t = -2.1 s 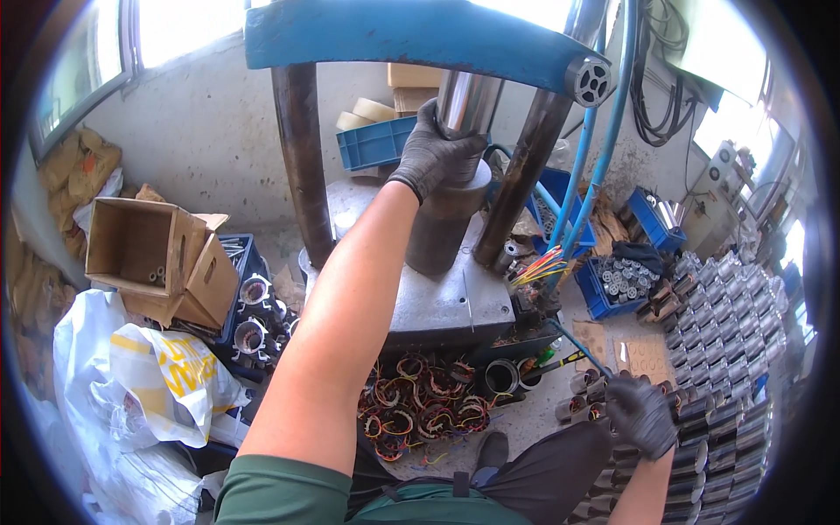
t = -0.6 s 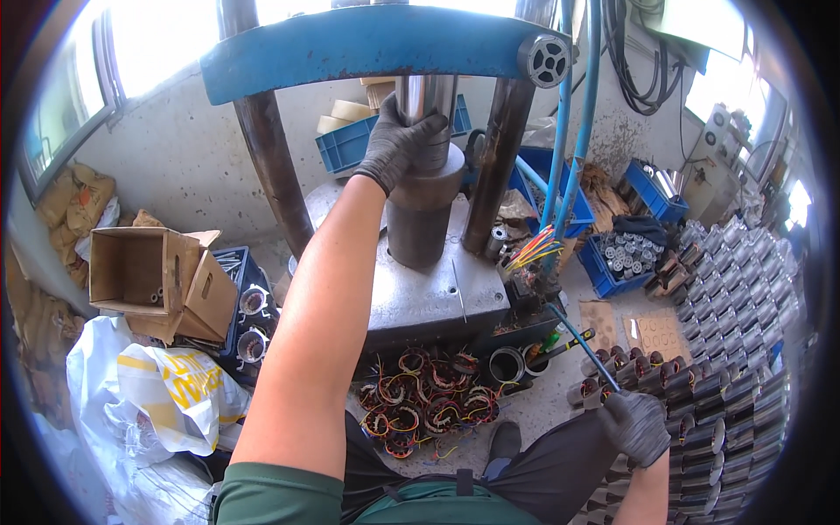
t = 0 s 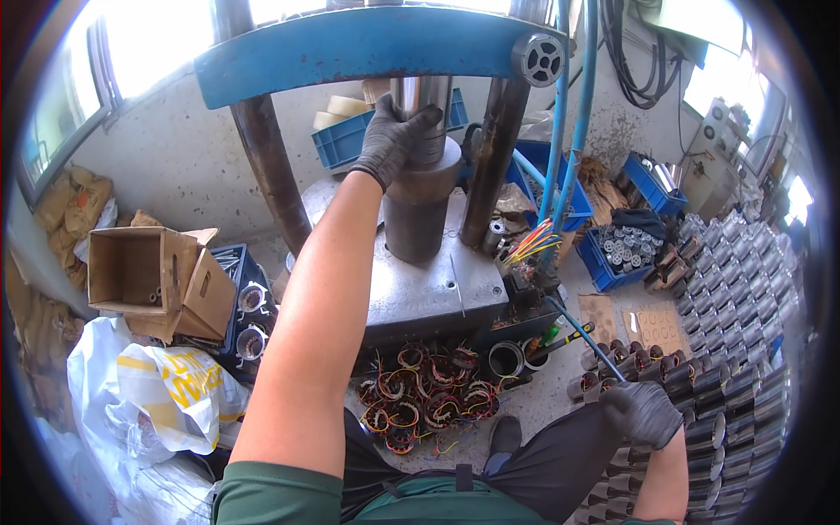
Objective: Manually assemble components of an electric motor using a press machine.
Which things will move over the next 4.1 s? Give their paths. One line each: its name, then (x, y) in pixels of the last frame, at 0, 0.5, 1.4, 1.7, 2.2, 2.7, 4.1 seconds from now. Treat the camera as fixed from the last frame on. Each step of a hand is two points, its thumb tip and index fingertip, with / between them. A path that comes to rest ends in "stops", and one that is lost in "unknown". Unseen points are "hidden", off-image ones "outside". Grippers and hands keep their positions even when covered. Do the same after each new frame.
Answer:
press control lever: (587, 341) (588, 337) (590, 336) (590, 335) (591, 325) (603, 266) (606, 326)
shiny steel motor housing: (421, 100) (422, 104) (423, 105) (424, 106) (422, 107) (423, 108) (372, 267)
grey steel pressing mandrel: (424, 148) (424, 151) (426, 150) (427, 151) (427, 151) (423, 152) (404, 303)
left hand: (441, 111)/(410, 102) (442, 114)/(411, 108) (442, 117)/(411, 110) (442, 118)/(411, 110) (445, 119)/(410, 105) (445, 127)/(406, 98) (386, 282)/(390, 258)
right hand: (612, 405)/(610, 396) (614, 400)/(611, 388) (614, 400)/(610, 384) (613, 403)/(610, 385) (636, 353)/(631, 341) (631, 188)/(639, 182) (394, 333)/(417, 252)

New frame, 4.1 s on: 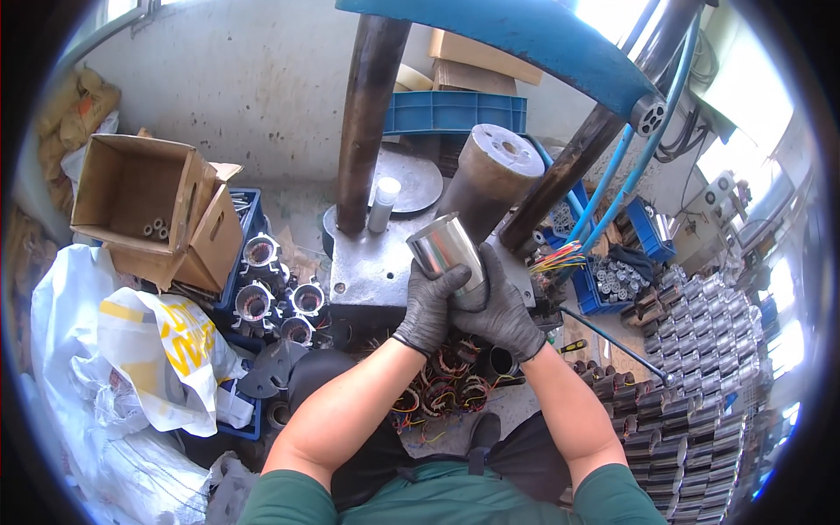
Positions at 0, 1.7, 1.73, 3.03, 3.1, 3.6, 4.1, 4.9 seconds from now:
shiny steel motor housing: (441, 249) (513, 336) (515, 338) (632, 476) (638, 492) hidden hidden hidden
grey steel pressing mandrel: (469, 291) (519, 129) stops
left hand: (466, 268)/(458, 244) (508, 350)/(516, 290) (505, 354)/(518, 295) (447, 332)/(458, 301) (444, 345)/(458, 318) (433, 306)/(433, 269) (433, 324)/(433, 283) (459, 320)/(464, 277)
right hand: (448, 319)/(483, 244) (536, 334)/(523, 326) (538, 342)/(527, 334) (631, 497)/(634, 485) (634, 512)/(640, 501) outside (627, 504)/(633, 497) (489, 372)/(487, 361)

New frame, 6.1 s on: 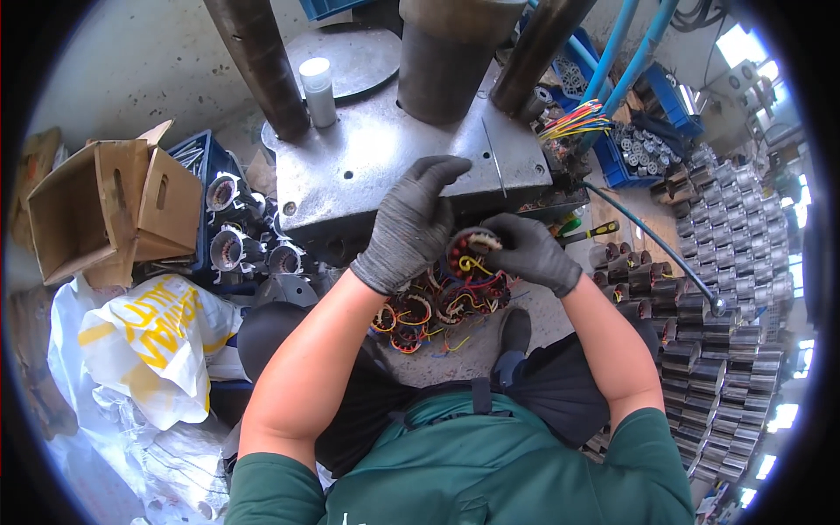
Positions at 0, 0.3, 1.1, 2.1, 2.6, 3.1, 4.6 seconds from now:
wound stator with coloured wires: (474, 253) (512, 208) (495, 215) (504, 211) (494, 219) (495, 225) (508, 224)
left hand: (437, 201)/(464, 163) (466, 239)/(463, 169) (496, 228)/(461, 184) (485, 227)/(484, 186) (478, 219)/(461, 194) (483, 224)/(464, 207) (500, 275)/(503, 223)
right hand: (487, 256)/(481, 228) (514, 219)/(519, 192) (527, 203)/(509, 177) (510, 229)/(496, 186) (496, 238)/(495, 187) (488, 249)/(499, 186) (544, 217)/(500, 183)

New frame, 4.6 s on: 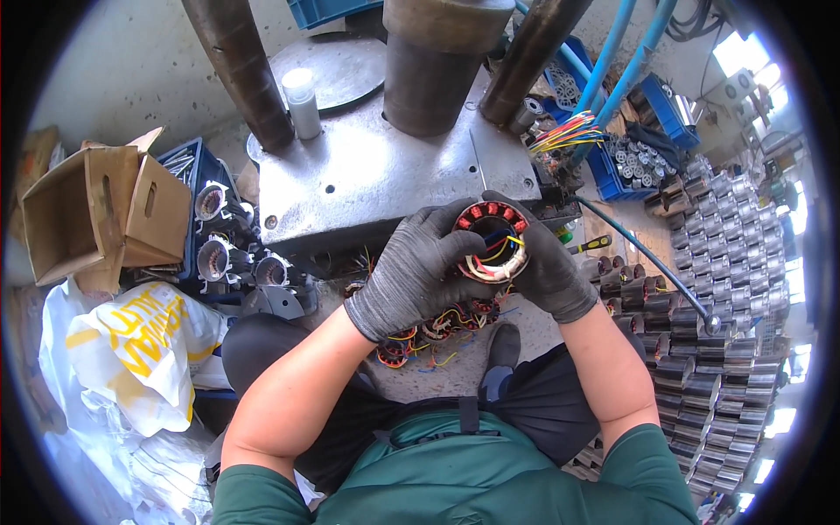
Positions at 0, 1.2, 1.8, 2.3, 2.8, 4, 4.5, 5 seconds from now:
press control lever: (651, 256) (651, 256) (651, 256) (651, 256) (651, 256) hidden (670, 223) (653, 206)
wound stator with coloured wires: (491, 241) (445, 213) outside outside outside hidden hidden outside
left hand: (482, 294)/(486, 241) (440, 231)/(454, 206) outside outside outside (297, 401)/(280, 396) (287, 417)/(276, 422) (213, 358)/(214, 350)
right hand: (528, 236)/(484, 198) (553, 207)/(540, 194) (419, 317)/(412, 299) (426, 317)/(423, 303) (434, 322)/(427, 305) unknown

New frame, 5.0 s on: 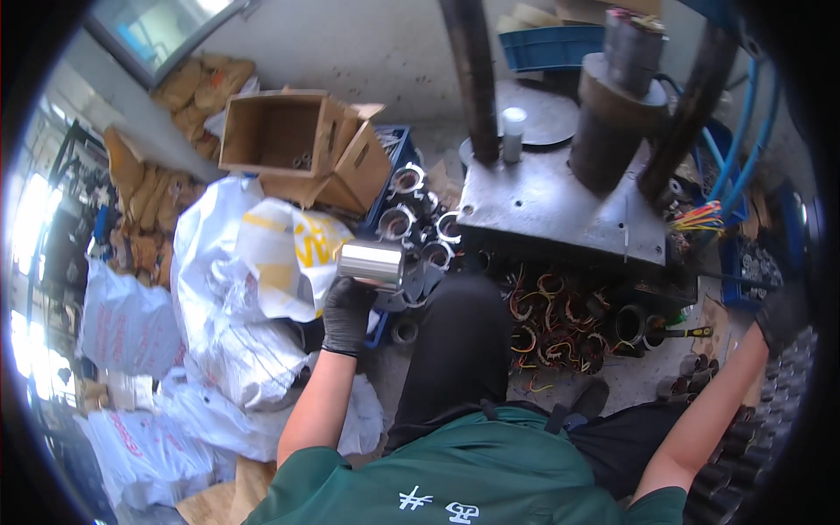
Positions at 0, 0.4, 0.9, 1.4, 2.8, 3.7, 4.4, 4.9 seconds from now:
press control lever: (752, 305) (744, 286) (751, 280) (752, 289) (703, 347) (707, 346) (721, 329) (743, 313)
shiny steel motor housing: (370, 264) (439, 87) (668, 46) outside (625, 8) (632, 13) stops
left hand: (367, 289)/(370, 285) (394, 117)/(411, 97) (683, 92)/outside (645, 4)/outside (644, 56)/(605, 14) (653, 60)/(607, 11) (656, 61)/(609, 19) (659, 60)/(613, 12)

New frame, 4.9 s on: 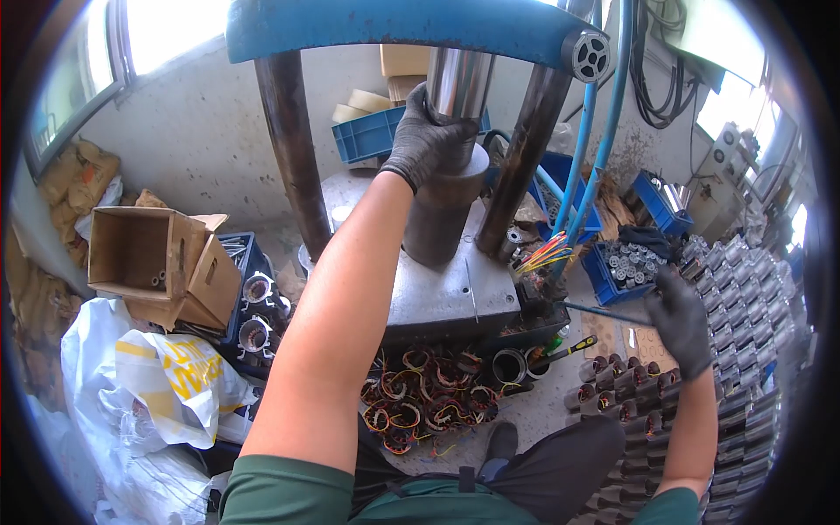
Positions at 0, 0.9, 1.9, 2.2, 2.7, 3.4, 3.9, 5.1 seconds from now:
press control lever: (617, 316) (591, 359) (595, 354) (595, 353) (596, 348) (621, 288) (606, 333) (606, 333)
grey steel pressing mandrel: (453, 155) (453, 155) (453, 155) (453, 155) (453, 155) (454, 156) (429, 293) (422, 318)
shiny steel motor housing: (461, 87) (454, 95) (453, 109) (453, 110) (453, 111) (456, 112) (391, 249) (384, 277)
left hand: (480, 127)/(439, 87) (477, 118)/(442, 94) (476, 122)/(439, 110) (477, 121)/(442, 111) (475, 124)/(438, 116) (478, 132)/(439, 94) (399, 267)/(399, 231) (388, 292)/(393, 263)
right hand: (648, 306)/(655, 280) (600, 422)/(609, 421) (613, 416)/(612, 403) (612, 420)/(612, 406) (624, 403)/(619, 389) (646, 223)/(651, 214) (656, 272)/(665, 264) (409, 346)/(432, 269)

